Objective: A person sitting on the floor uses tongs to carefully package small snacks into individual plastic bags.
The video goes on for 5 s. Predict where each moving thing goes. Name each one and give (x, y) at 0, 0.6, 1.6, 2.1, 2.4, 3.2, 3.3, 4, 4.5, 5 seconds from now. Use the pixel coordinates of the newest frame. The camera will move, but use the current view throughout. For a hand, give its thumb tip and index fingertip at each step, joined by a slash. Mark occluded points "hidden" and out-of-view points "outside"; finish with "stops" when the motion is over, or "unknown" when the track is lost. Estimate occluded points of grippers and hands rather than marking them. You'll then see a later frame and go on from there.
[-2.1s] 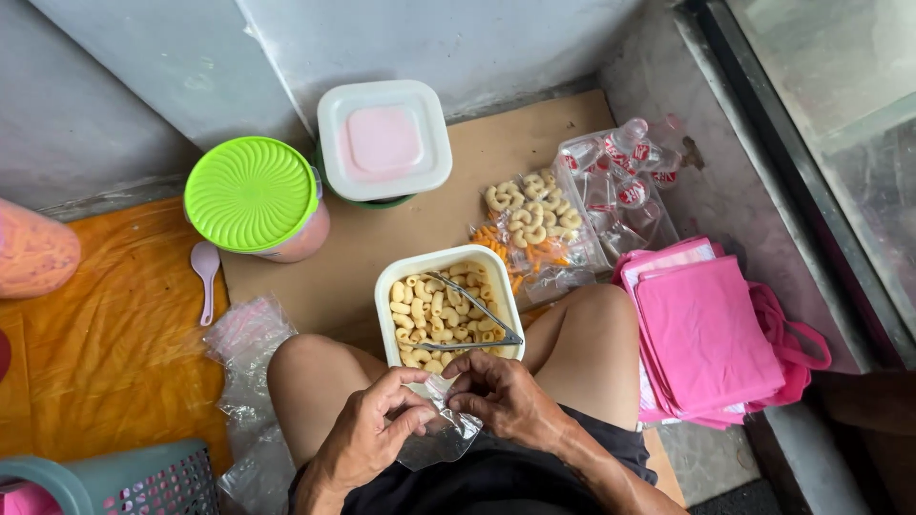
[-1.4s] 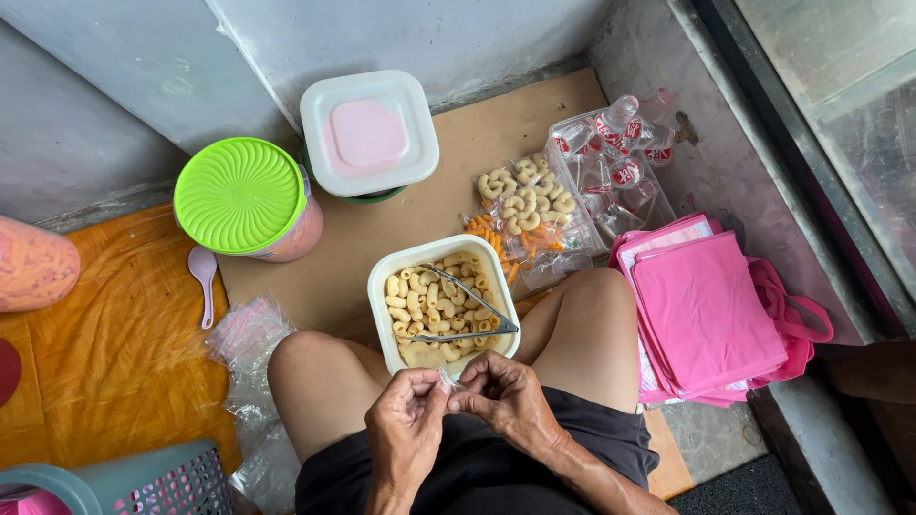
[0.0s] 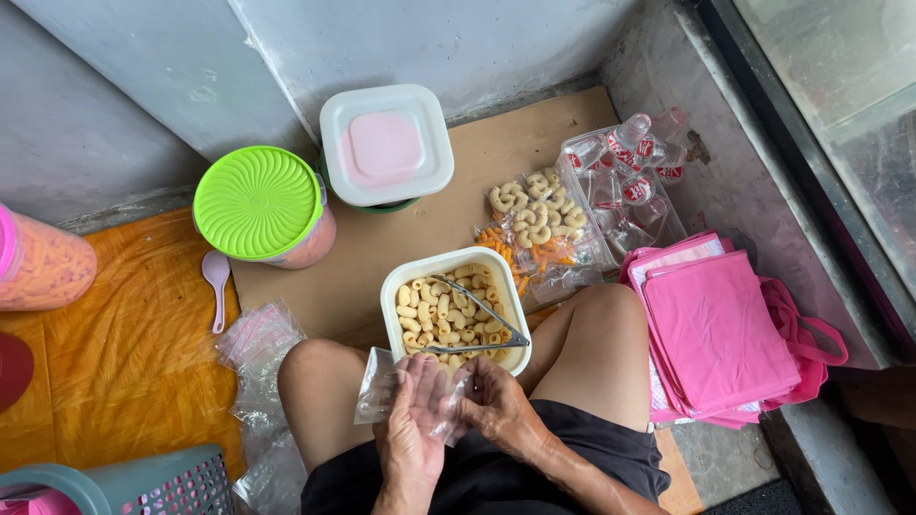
small clear plastic bag: (412, 393) (379, 381) (358, 383) (368, 370) (354, 376) (344, 380) (343, 381) (354, 368) (362, 364) (339, 366)
metal tongs: (488, 325) (464, 346) (466, 337) (454, 378) (453, 358) (445, 352) (446, 351) (437, 383) (432, 383) (453, 345)
left hand: (403, 376)/(411, 358) (368, 364)/(378, 353) (353, 361)/(358, 356) (375, 357)/(366, 345) (357, 363)/(367, 354) (343, 369)/(355, 357) (342, 369)/(358, 357) (357, 360)/(369, 344) (369, 367)/(375, 346) (338, 367)/(357, 343)
right hand: (445, 403)/(457, 387) (484, 370)/(482, 333) (505, 347)/(491, 331) (508, 381)/(479, 365) (492, 384)/(476, 338) (484, 355)/(468, 343) (485, 356)/(467, 344) (468, 406)/(455, 364) (466, 404)/(451, 367) (480, 371)/(472, 329)

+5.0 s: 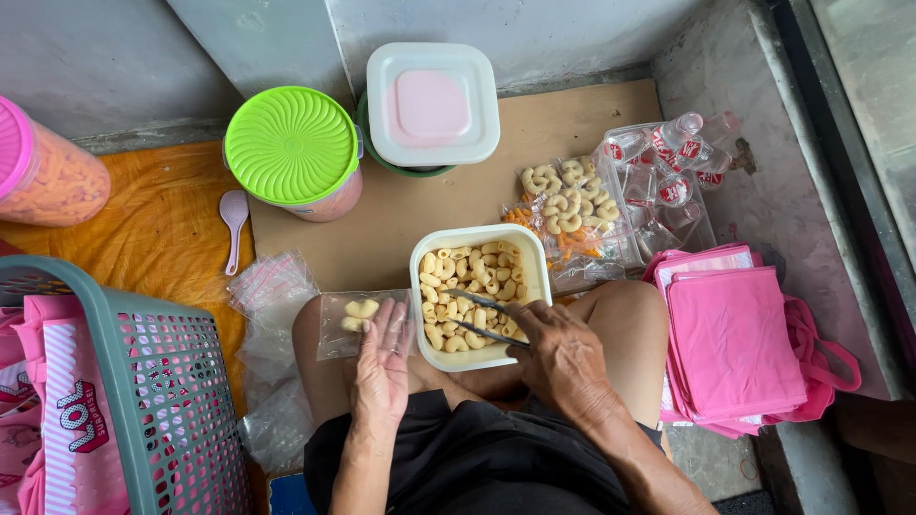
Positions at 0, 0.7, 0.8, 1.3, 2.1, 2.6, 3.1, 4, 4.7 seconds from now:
small clear plastic bag: (365, 323) (368, 324) (367, 322) (374, 319) (396, 317) (393, 322) (400, 326) (374, 319) (377, 319)
metal tongs: (487, 318) (478, 314) (483, 312) (495, 317) (486, 344) (479, 338) (481, 347) (509, 326) (502, 324)
left hand: (366, 324)/(384, 302) (369, 320)/(383, 305) (369, 319)/(383, 304) (377, 316)/(388, 301) (405, 321)/(413, 305) (406, 328)/(418, 307) (385, 326)/(407, 304) (367, 327)/(384, 304) (370, 325)/(387, 304)
right hand: (510, 348)/(508, 304) (522, 325)/(506, 324) (524, 327)/(512, 323) (533, 328)/(516, 313) (533, 366)/(507, 328) (504, 363)/(493, 322) (510, 380)/(498, 330) (541, 329)/(535, 315) (547, 327)/(524, 306)

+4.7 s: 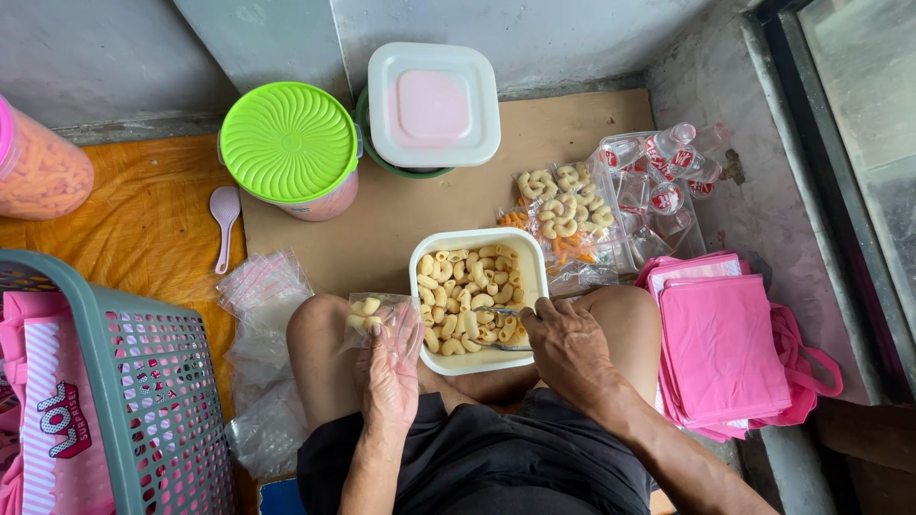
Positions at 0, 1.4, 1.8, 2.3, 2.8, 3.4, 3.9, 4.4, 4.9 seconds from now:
small clear plastic bag: (381, 322) (394, 327) (403, 328) (371, 323) (368, 328) (381, 322) (413, 329) (397, 323) (417, 318)
metal tongs: (504, 328) (483, 334) (475, 338) (507, 320) (465, 345) (499, 341) (480, 354) (486, 349) (486, 360)
left hand: (374, 327)/(389, 306) (405, 332)/(395, 309) (418, 335)/(408, 310) (395, 334)/(371, 305) (391, 328)/(377, 311) (407, 329)/(393, 309) (422, 338)/(421, 312) (411, 334)/(391, 301) (440, 340)/(419, 304)
right hand: (549, 331)/(527, 310) (517, 367)/(510, 320) (505, 374)/(499, 325) (548, 342)/(531, 310) (486, 367)/(495, 349) (531, 371)/(523, 333) (518, 365)/(500, 339) (526, 381)/(516, 332) (522, 378)/(500, 344)

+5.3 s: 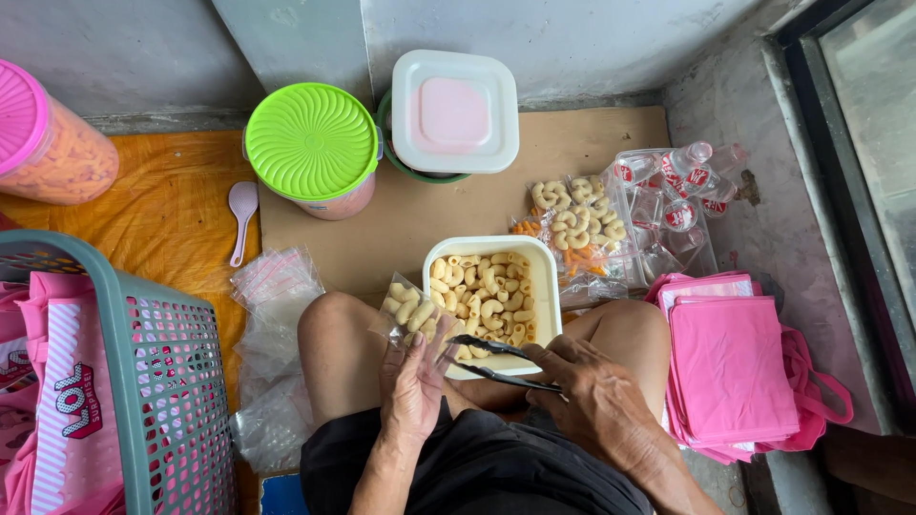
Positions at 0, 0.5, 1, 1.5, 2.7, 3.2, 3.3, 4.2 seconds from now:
small clear plastic bag: (417, 318) (388, 317) (392, 319) (393, 317) (407, 324) (388, 321) stops
metal tongs: (498, 362) (526, 329) (495, 325) (496, 328) (491, 324) (504, 346) stops
left hand: (423, 337)/(417, 306) (396, 331)/(390, 302) (400, 329)/(397, 310) (403, 327)/(398, 307) (415, 318)/(415, 312) (414, 313)/(389, 308) (414, 314)/(388, 309) (404, 312)/(381, 303)
right hand: (533, 399)/(525, 351) (557, 366)/(552, 321) (532, 320)/(514, 307) (534, 322)/(519, 316) (501, 365)/(508, 322) (539, 346)/(531, 342) (534, 342)/(529, 344) (532, 348)/(532, 351)

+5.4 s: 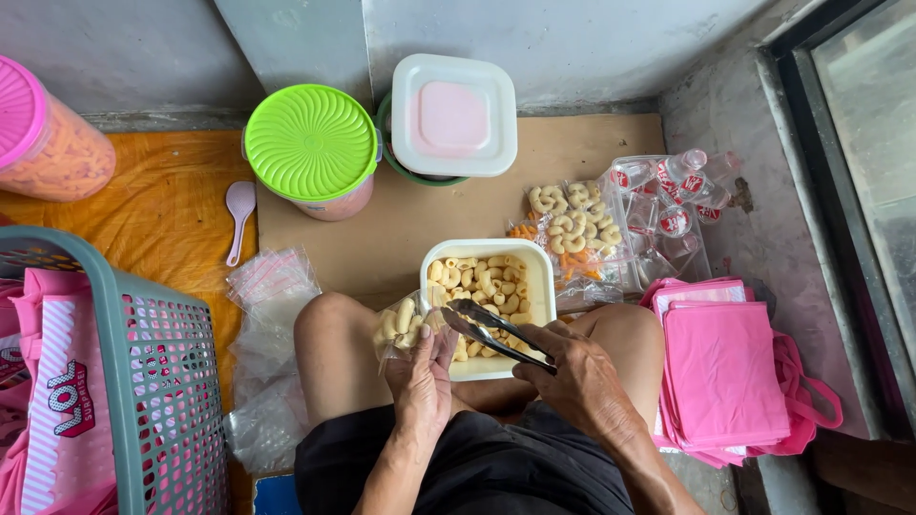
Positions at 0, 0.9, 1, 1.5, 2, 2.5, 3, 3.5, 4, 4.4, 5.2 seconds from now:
small clear plastic bag: (411, 326) (443, 327) (443, 330) (449, 336) (454, 327) (461, 328) (460, 323) (464, 320) (461, 320) (445, 326) (414, 325)
metal tongs: (494, 332) (514, 298) (511, 299) (533, 313) (534, 315) (538, 322) (532, 309) (551, 308) (549, 301) (543, 297) (550, 327)
left hand: (430, 329)/(398, 314) (478, 343)/(467, 315) (470, 344)/(445, 310) (466, 347)/(458, 316) (427, 334)/(454, 305) (447, 346)/(456, 308) (465, 341)/(442, 314) (477, 344)/(447, 314) (448, 339)/(453, 308) (452, 327)/(438, 307) (426, 318)/(407, 304)
right hand: (518, 372)/(514, 326) (485, 347)/(494, 348) (487, 347)/(501, 350) (491, 352)/(501, 353) (490, 352)/(502, 343) (507, 350)/(516, 347) (482, 353)/(495, 350) (491, 347)/(507, 340) (487, 349)/(503, 342) (485, 346)/(504, 339) (549, 372)/(561, 316)

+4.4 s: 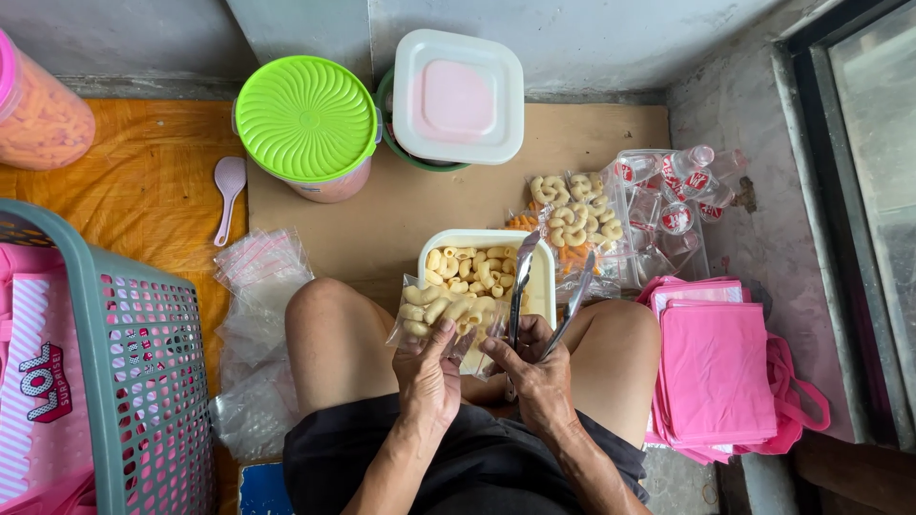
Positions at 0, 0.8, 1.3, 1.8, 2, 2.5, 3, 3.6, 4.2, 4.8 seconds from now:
small clear plastic bag: (445, 319) (412, 317) (417, 323) (379, 319) stops
metal tongs: (548, 293) (556, 326) (509, 335) (515, 338) (493, 341) (480, 341) (495, 318) (486, 318) (495, 325) (501, 313)
left hand: (452, 320)/(438, 299) (426, 311)/(405, 295) (434, 321)/(403, 300) (396, 317)/(374, 300) (392, 317)/(367, 299) (392, 317)/(364, 301) (393, 316)/(366, 302) (394, 313)/(378, 304) (405, 313)/(382, 299) (394, 324)/(381, 301)
right hand: (486, 342)/(505, 335) (553, 372)/(567, 314) (520, 366)/(543, 330) (529, 362)/(546, 326) (503, 361)/(529, 336) (489, 351)/(514, 334) (502, 339)/(518, 319) (523, 310)/(506, 306) (533, 342)/(522, 309) (519, 350)/(539, 304)

